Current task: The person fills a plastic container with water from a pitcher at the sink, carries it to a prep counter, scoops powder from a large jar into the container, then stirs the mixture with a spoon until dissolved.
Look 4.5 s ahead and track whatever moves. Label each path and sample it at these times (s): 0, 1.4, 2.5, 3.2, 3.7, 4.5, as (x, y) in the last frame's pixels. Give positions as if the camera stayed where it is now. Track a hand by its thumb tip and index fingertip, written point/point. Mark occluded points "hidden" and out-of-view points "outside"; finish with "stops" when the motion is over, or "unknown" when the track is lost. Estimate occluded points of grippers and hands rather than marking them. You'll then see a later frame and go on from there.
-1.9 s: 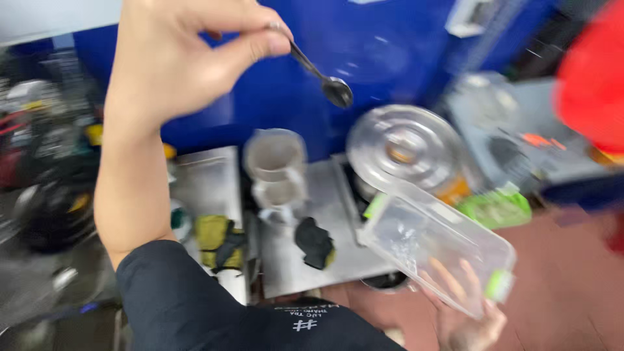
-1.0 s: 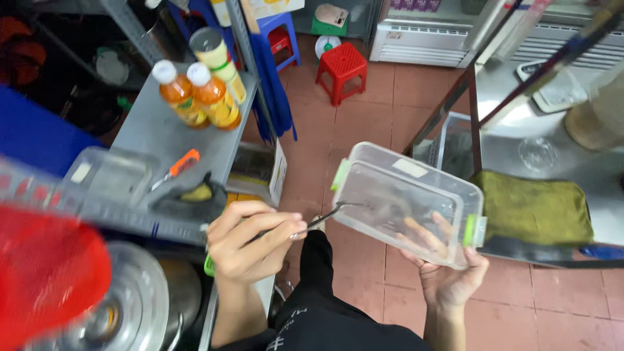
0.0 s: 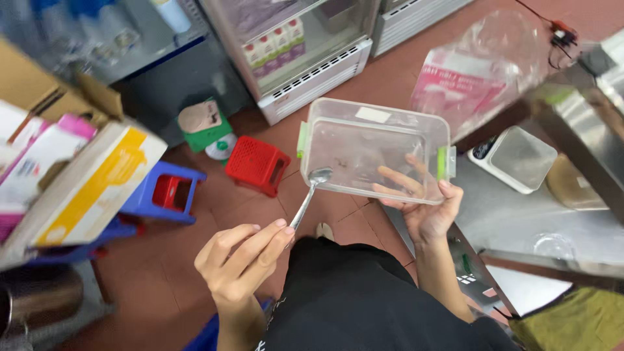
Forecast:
small metal spoon: (307, 199) outside outside outside outside outside
clear plastic container with green clips: (376, 151) outside outside outside outside outside
left hand: (285, 228)/(289, 227) outside outside outside outside outside
right hand: (443, 179)/(407, 157) outside outside outside/(498, 25) (513, 6)/(525, 32) (266, 19)/(282, 48)

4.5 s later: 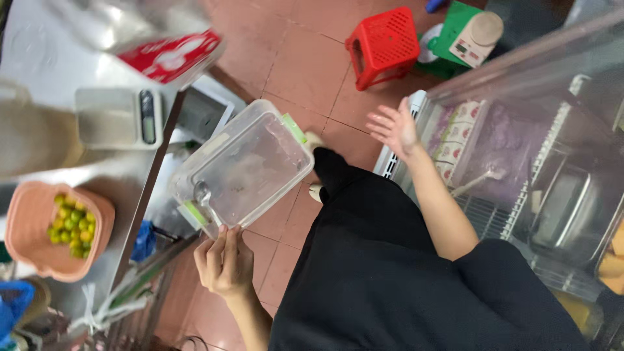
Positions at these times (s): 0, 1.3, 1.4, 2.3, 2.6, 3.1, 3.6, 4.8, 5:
small metal spoon: (210, 205) outside outside outside outside outside (389, 119) outside outside
clear plastic container with green clips: (243, 168) outside outside outside outside outside (378, 176) outside outside
pink strawberry-print kitchen scale: (478, 38) (479, 33) (473, 42) (438, 60) (387, 75) (362, 125) (262, 215) outside outside
left hand: (230, 224)/(232, 225) outside outside outside outside outside (348, 108)/(353, 115) outside outside
right hand: (409, 100)/(381, 106) (458, 56)/(473, 67) (450, 59)/(473, 71) (418, 59)/(424, 71) (388, 75)/(386, 83) (359, 119)/(356, 130) (262, 212)/(254, 211) outside outside

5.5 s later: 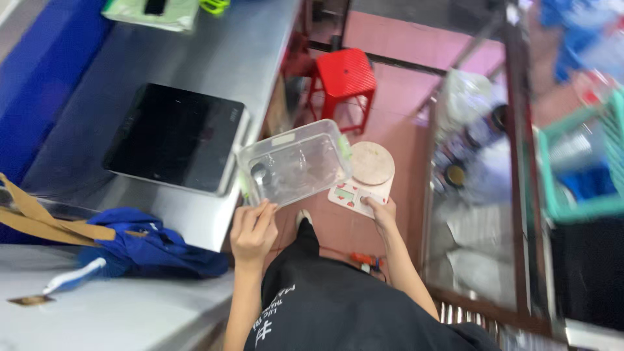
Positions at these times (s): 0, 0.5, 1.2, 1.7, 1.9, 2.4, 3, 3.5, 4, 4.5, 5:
small metal spoon: (260, 182) (224, 33) (196, 14) outside outside outside outside outside outside stops
clear plastic container with green clips: (294, 164) (252, 43) (204, 16) outside outside stops
pink strawberry-print kitchen scale: (364, 177) (292, 77) (240, 52) stops
left hand: (268, 207)/(270, 202) (248, 99)/(245, 91) (225, 74)/(221, 60) (230, 52)/(223, 42) (232, 49)/(223, 38) (236, 31)/(231, 19) (287, 26)/(283, 14) (281, 57)/(275, 50) (283, 58)/(277, 51) (274, 58)/(266, 55) (286, 58)/(264, 50)
right hand: (360, 194)/(366, 186) (297, 81)/(298, 72) (232, 10)/(227, 20) outside/(232, 6) outside/(237, 3) (261, 4)/outside (272, 21)/(270, 23) (274, 28)/(271, 27) (275, 24)/(268, 19) (282, 13)/outside (292, 12)/(287, 8)

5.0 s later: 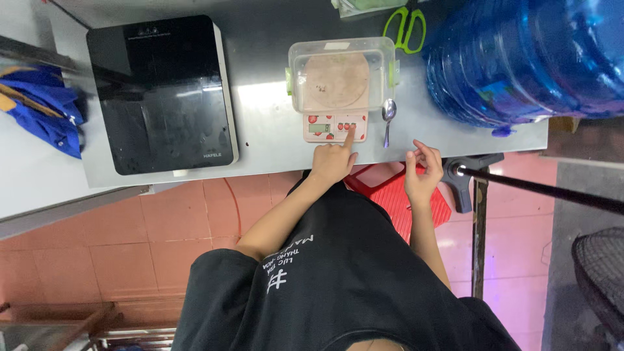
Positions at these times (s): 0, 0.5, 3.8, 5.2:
right hand: (409, 152)/(415, 142) (397, 169)/(401, 159) (389, 100)/(365, 80) (450, 163)/(357, 164)

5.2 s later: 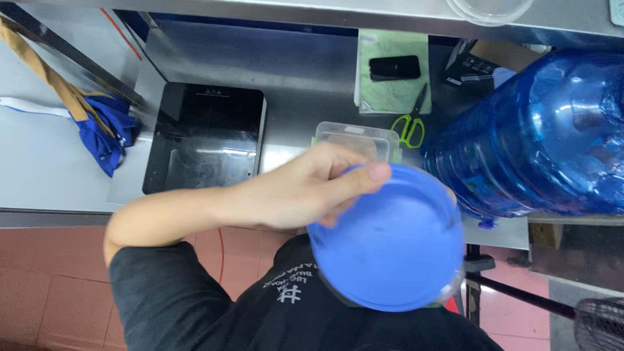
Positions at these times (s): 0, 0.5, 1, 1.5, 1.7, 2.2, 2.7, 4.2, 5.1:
large clear jar with powder bag: (380, 263) (422, 264) (419, 271) (361, 256) (342, 232) (331, 222) (279, 173) (297, 172) (296, 163)
round blue jar lid: (386, 237) (284, 120) stops
left hand: (384, 183)/(380, 207) (277, 96)/(289, 97) (322, 189)/(326, 185) (310, 213)/(327, 211) (300, 218)/(317, 216) (285, 212)/(303, 207) (232, 184)/(251, 175) (244, 156)/(271, 147) (246, 161)/(263, 147)
right hand: (467, 218)/(394, 203) (477, 243)/(401, 230) (483, 238)/(407, 231) (399, 163)/(362, 158) (420, 207)/(413, 183) (387, 198)/(386, 189) (354, 170)/(351, 165) (381, 163)/(381, 162) (364, 170)/(359, 166)

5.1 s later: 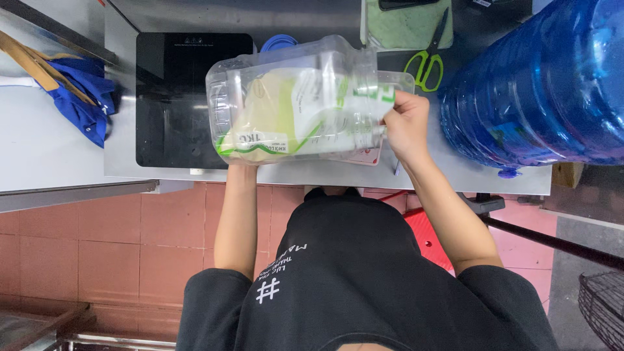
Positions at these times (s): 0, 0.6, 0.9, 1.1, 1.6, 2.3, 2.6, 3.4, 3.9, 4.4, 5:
large clear jar with powder bag: (295, 102) (271, 102) (259, 105) (254, 104) (253, 102) (254, 100) (267, 101) (263, 101) (246, 102) (247, 101) (263, 102)
long white plastic spoon: hidden (393, 88) (415, 92) (417, 99) (409, 92) (442, 92) (391, 83) (374, 81) (418, 89) (434, 93) (394, 81)
left hand: (240, 103)/(256, 86) (221, 112)/(242, 96) (213, 116)/(234, 99) (208, 119)/(229, 101) (206, 118)/(232, 98) (212, 117)/(231, 99) (219, 111)/(241, 95) (215, 116)/(237, 98) (213, 126)/(229, 100) (206, 122)/(230, 98) (216, 113)/(238, 96)
right hand: (375, 101)/(368, 97) (436, 85)/(430, 83) (467, 96)/(463, 93) (466, 105)/(462, 103) (451, 106)/(448, 103) (485, 113)/(484, 110) (431, 83)/(428, 80) (407, 77)/(402, 72) (466, 93)/(462, 90) (477, 106)/(476, 103) (436, 86)/(433, 82)

